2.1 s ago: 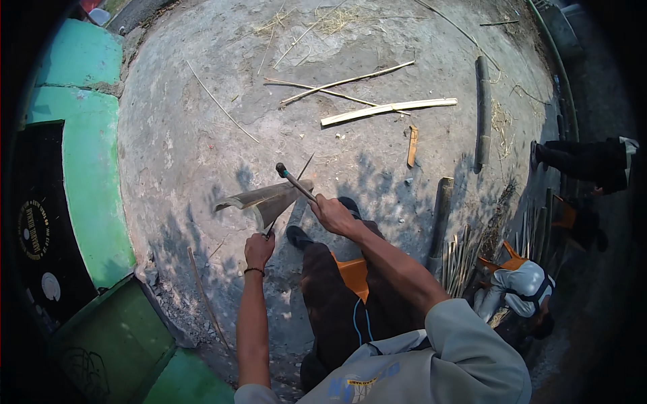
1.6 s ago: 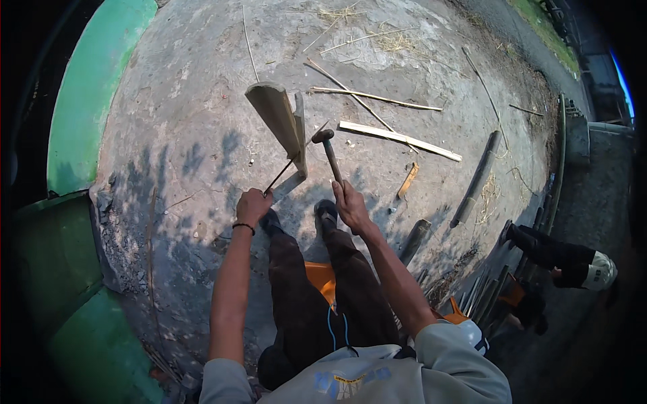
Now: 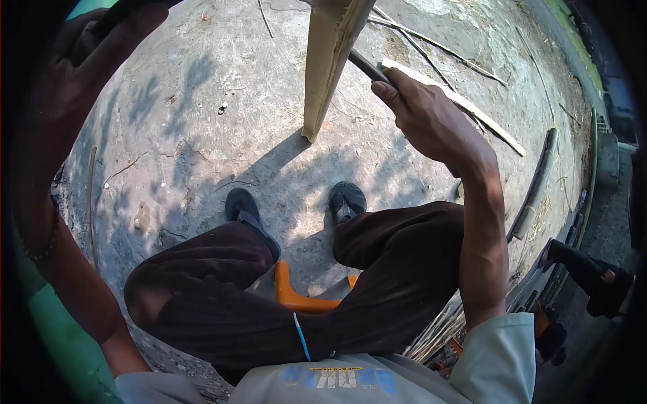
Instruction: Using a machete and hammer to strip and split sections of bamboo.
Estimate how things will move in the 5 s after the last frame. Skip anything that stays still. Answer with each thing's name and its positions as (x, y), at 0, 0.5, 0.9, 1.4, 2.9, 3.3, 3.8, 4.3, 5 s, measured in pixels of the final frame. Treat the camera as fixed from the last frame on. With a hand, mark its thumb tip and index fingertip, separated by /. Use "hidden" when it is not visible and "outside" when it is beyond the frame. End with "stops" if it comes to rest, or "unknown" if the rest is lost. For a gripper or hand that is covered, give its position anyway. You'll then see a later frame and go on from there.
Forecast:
machete: (136, 6) outside outside (283, 13) (282, 62) (280, 53) (283, 66) (299, 58) (260, 50)
ball-peen hammer with green handle: (369, 69) (507, 104) hidden hidden (489, 155) (501, 209) (487, 154) (542, 185) (518, 153)
long half-split bamboo section: (329, 45) outside hidden outside outside outside outside (361, 6) (322, 13)
left hand: (128, 41)/(126, 3) (156, 73)/(124, 102) (193, 55)/(145, 90) (171, 97)/(135, 126) (186, 135)/(145, 151) (186, 129)/(145, 150) (190, 124)/(141, 160) (219, 114)/(162, 141) (186, 114)/(140, 144)
right hand: (378, 82)/(392, 95) (508, 112)/(512, 84) unknown

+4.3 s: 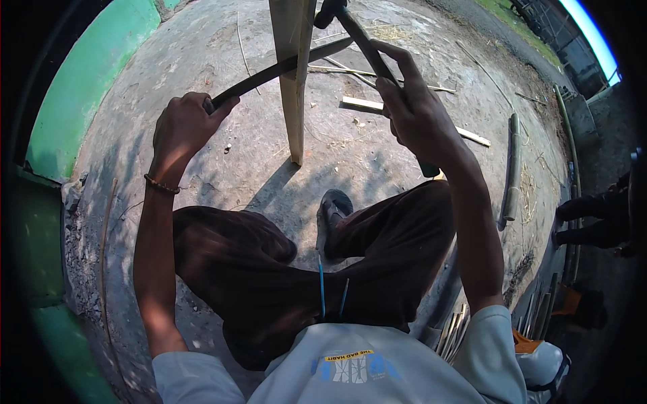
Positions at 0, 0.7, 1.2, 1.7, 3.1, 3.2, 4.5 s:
machete: (271, 73) (254, 71) (276, 78) (268, 81) (268, 99) (276, 99) (268, 106)
ball-peen hammer with green handle: (377, 67) (363, 65) (368, 79) (391, 47) (391, 41) (348, 106) (374, 67)
long half-split bamboo section: (292, 45) (277, 52) (300, 50) (290, 51) (285, 56) (295, 54) (283, 76)
left hand: (236, 97)/(202, 118) (221, 97)/(189, 118) (241, 98)/(207, 119) (241, 107)/(213, 123) (240, 119)/(214, 136) (247, 118)/(221, 134) (242, 136)/(214, 151)
right hand: (383, 82)/(380, 49) (360, 82)/(356, 60) (370, 90)/(368, 71) (386, 56)/(385, 26) (380, 51)/(396, 19) (352, 122)/(351, 93) (358, 78)/(366, 76)

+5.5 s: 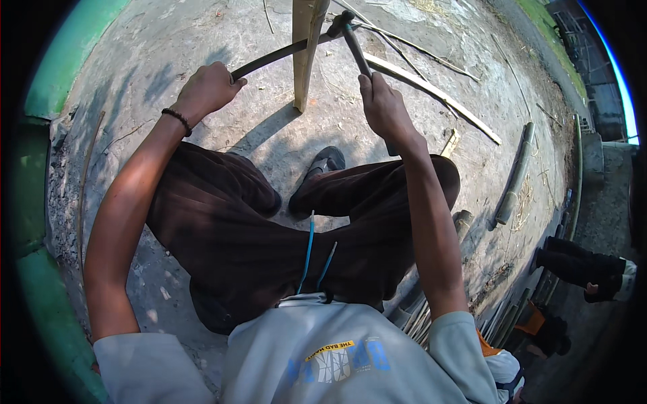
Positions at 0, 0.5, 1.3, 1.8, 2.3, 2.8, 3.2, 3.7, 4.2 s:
machete: (281, 54) (283, 58) (281, 60) (281, 56) (283, 54) (277, 59) (268, 58) (286, 59) (292, 58)
ball-peen hammer with green handle: (364, 71) (351, 77) hidden hidden hidden hidden (397, 197) stops
long half-split bamboo section: (307, 20) (308, 34) (307, 46) (303, 20) (309, 34) (299, 10) outside outside outside
left hand: (243, 78)/(219, 87) (249, 78)/(218, 88) (239, 82)/(209, 91) (242, 77)/(214, 84) (247, 78)/(217, 87) (241, 84)/(213, 91) (226, 83)/(202, 94) (235, 77)/(213, 84) (253, 76)/(229, 84)
right hand: (362, 76)/(371, 84) (340, 76)/(350, 85) (421, 208)/(419, 210) (520, 148)/(510, 133) (534, 222)/(548, 213) (513, 91)/(497, 70) (435, 127)/(431, 127) (376, 197)/(376, 198) (409, 152)/(406, 154)

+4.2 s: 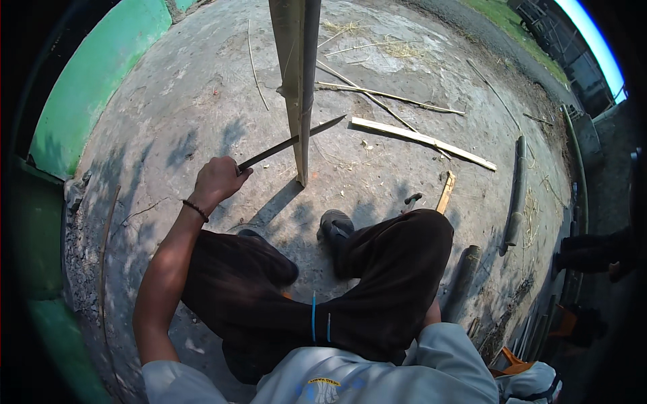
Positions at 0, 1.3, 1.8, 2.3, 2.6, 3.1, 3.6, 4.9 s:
machete: (281, 147) (266, 156) (272, 154) (273, 153) (274, 157) (264, 156) (262, 156) (270, 162)
ball-peen hammer with green handle: (408, 206) (357, 116) (368, 107) (386, 110) (343, 140) (361, 119) (364, 115) (364, 129)
long half-split bamboo section: (297, 76) (288, 80) (296, 84) (291, 96) (291, 92) (275, 101) (274, 122) (289, 138)
left hand: (251, 169)/(231, 178) (244, 180)/(222, 189) (250, 179)/(224, 189) (248, 181)/(224, 188) (249, 183)/(223, 190) (243, 182)/(218, 190) (242, 183)/(215, 195) (246, 185)/(224, 196)
right hand: (404, 204)/(402, 206) (350, 123)/(345, 142) (361, 118)/(351, 137) (370, 114)/(358, 135) (346, 140)/(341, 159) (362, 116)/(354, 142) (356, 119)/(349, 140) (354, 133)/(353, 150)

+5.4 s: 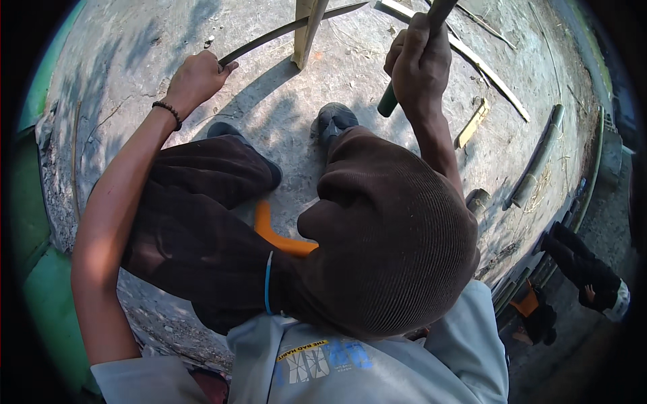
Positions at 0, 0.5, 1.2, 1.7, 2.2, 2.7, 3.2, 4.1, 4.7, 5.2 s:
machete: (280, 31) (274, 44) (268, 49) (278, 57) (269, 56) (275, 53) (281, 53) (278, 72) (277, 61) (273, 68)
ball-peen hammer with green handle: (429, 22) (361, 54) (348, 40) (338, 63) (340, 62) (353, 35) (369, 29) (353, 69) (362, 54) (333, 71)
long half-split bamboo section: (308, 18) (307, 41) outside outside outside outside outside outside outside outside
left hand: (237, 62)/(204, 79) (237, 72)/(205, 87) (230, 83)/(210, 93) (239, 85)/(218, 90) (240, 78)/(222, 85) (239, 83)/(223, 87) (249, 81)/(231, 87) (246, 93)/(224, 101) (240, 91)/(220, 100) (239, 91)/(219, 100)
right hand: (398, 25)/(394, 38) (349, 48)/(357, 51) (356, 52)/(362, 54) (340, 68)/(345, 70) (345, 58)/(350, 60) (348, 36)/(350, 45) (351, 30)/(350, 40) (347, 67)/(352, 80) (347, 58)/(352, 65) (330, 71)/(341, 78)

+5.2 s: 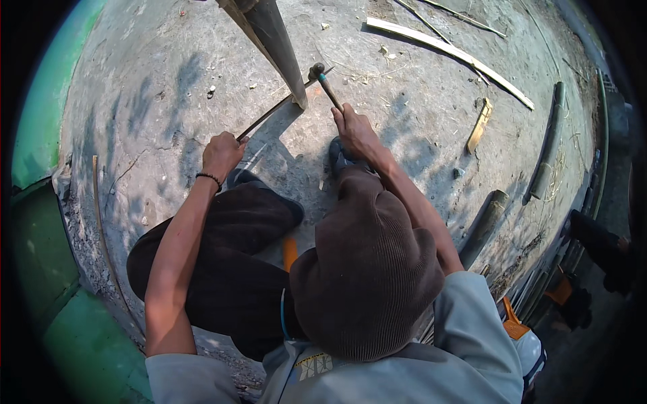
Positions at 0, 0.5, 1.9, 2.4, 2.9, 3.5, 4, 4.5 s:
machete: (276, 107) (276, 105) (284, 115) (300, 114) (281, 99) (264, 79) (311, 74) (315, 86)
ball-peen hammer with green handle: (335, 102) (339, 91) (341, 110) (372, 119) (384, 124) (391, 126) stops
long half-split bamboo section: (261, 20) (284, 32) (347, 32) (385, 27) (383, 26) (383, 26) (354, 51) (358, 59)
left hand: (248, 135)/(230, 146) (249, 134)/(230, 144) (266, 137)/(248, 146) (278, 141)/(260, 153) (263, 128)/(247, 145) (257, 110)/(253, 134) (291, 94)/(268, 113) (294, 101)/(272, 110)
right hand: (331, 106)/(343, 111) (337, 99)/(344, 107) (343, 113)/(350, 125) (374, 126)/(375, 134) (386, 129)/(390, 129) (384, 48)/(385, 55) (378, 38)/(372, 42) (375, 51)/(374, 54)

